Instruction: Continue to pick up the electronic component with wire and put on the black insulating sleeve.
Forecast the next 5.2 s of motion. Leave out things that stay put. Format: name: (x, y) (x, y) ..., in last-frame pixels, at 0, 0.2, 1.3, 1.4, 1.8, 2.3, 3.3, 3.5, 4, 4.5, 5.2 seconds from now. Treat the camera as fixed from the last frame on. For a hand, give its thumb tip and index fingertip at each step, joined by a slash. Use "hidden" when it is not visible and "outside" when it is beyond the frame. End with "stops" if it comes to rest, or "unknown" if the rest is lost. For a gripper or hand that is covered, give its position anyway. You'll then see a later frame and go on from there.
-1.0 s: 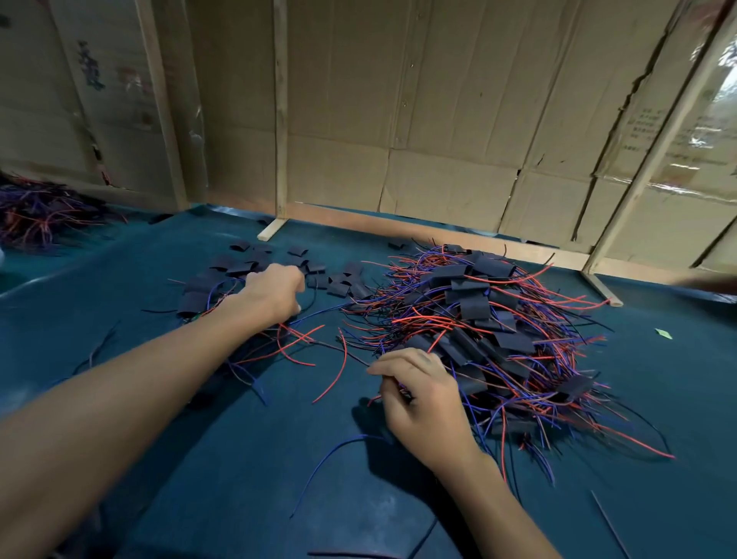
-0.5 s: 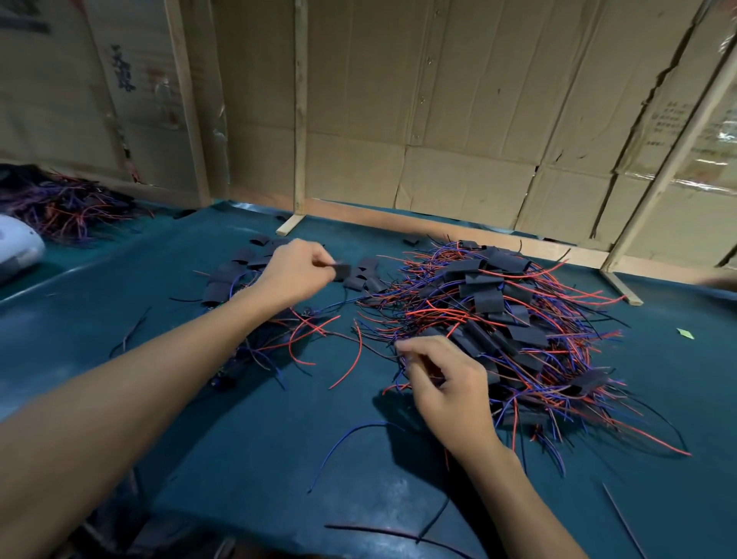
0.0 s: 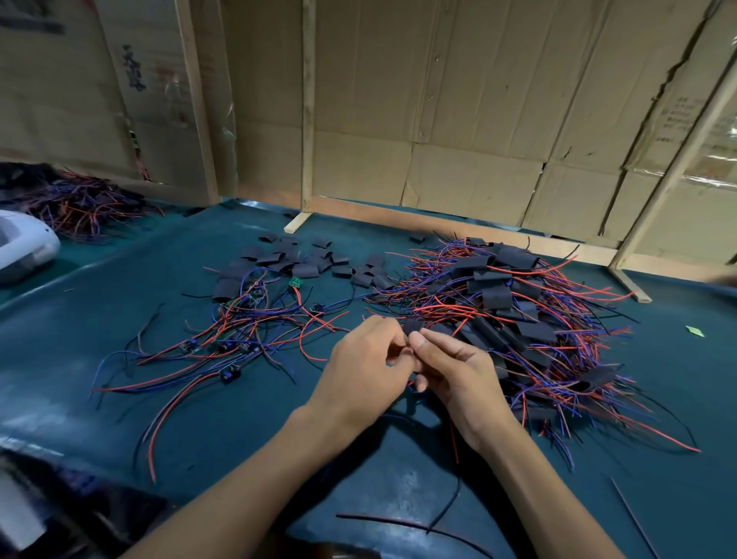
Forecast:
black insulating sleeve: (411, 326) (420, 326) (424, 328) (423, 328) (432, 325) (412, 339) (411, 342) (429, 340) (416, 337) (419, 331) (421, 334)
small green circuit board with red, blue and black wires: hidden hidden (261, 302) (262, 290) (352, 219) (333, 274) (376, 278) (374, 290) (403, 324) (406, 318) (410, 322)
left hand: (407, 349)/(397, 356) (406, 341)/(402, 337) (262, 301)/(253, 305) (264, 277)/(264, 283) (355, 233)/(347, 217) (356, 277)/(371, 270) (404, 293)/(434, 296) (395, 283)/(427, 304) (405, 293)/(434, 308) (396, 287)/(429, 289) (404, 297)/(433, 300)
right hand: (414, 340)/(404, 339) (418, 341)/(406, 337) (415, 344)/(417, 330) (416, 345)/(419, 329) (419, 341)/(428, 331) (398, 351)/(409, 338) (404, 347)/(410, 350) (415, 348)/(418, 347) (406, 346)/(410, 345) (427, 322)/(404, 342) (430, 321)/(412, 343)

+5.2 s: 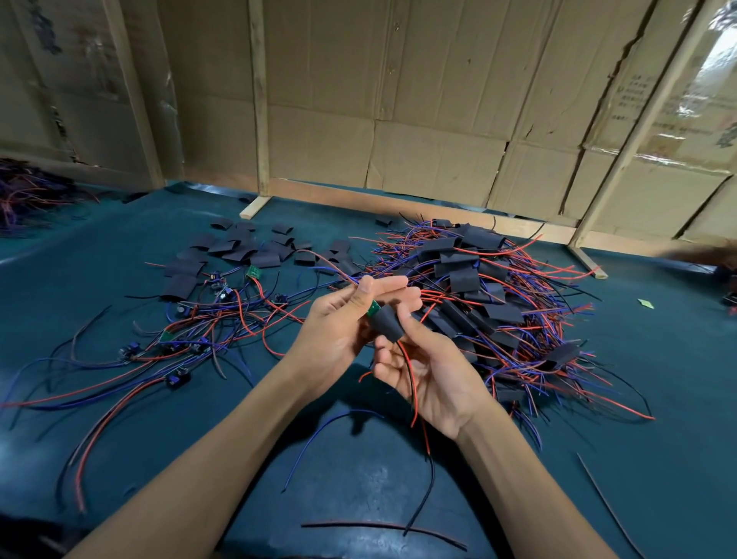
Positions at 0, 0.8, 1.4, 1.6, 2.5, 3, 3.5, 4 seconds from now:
black insulating sleeve: (388, 323) (395, 318) (399, 314) (402, 312) (401, 314) (401, 311) (404, 299) (499, 180)
small green circuit board with red, blue and black wires: (375, 310) (389, 306) (387, 296) (389, 298) (392, 302) (396, 305) (399, 297) (497, 180)
left hand: (368, 284)/(399, 286) (374, 284)/(395, 271) (375, 292)/(382, 278) (377, 293)/(383, 282) (381, 296)/(383, 288) (387, 300)/(386, 294) (371, 284)/(398, 286) (371, 301)/(377, 301)
right hand: (396, 309)/(378, 332) (398, 315)/(381, 314) (381, 328)/(401, 291) (385, 325)/(408, 287) (392, 324)/(404, 293) (397, 321)/(407, 293) (399, 306)/(408, 277) (486, 190)/(490, 185)

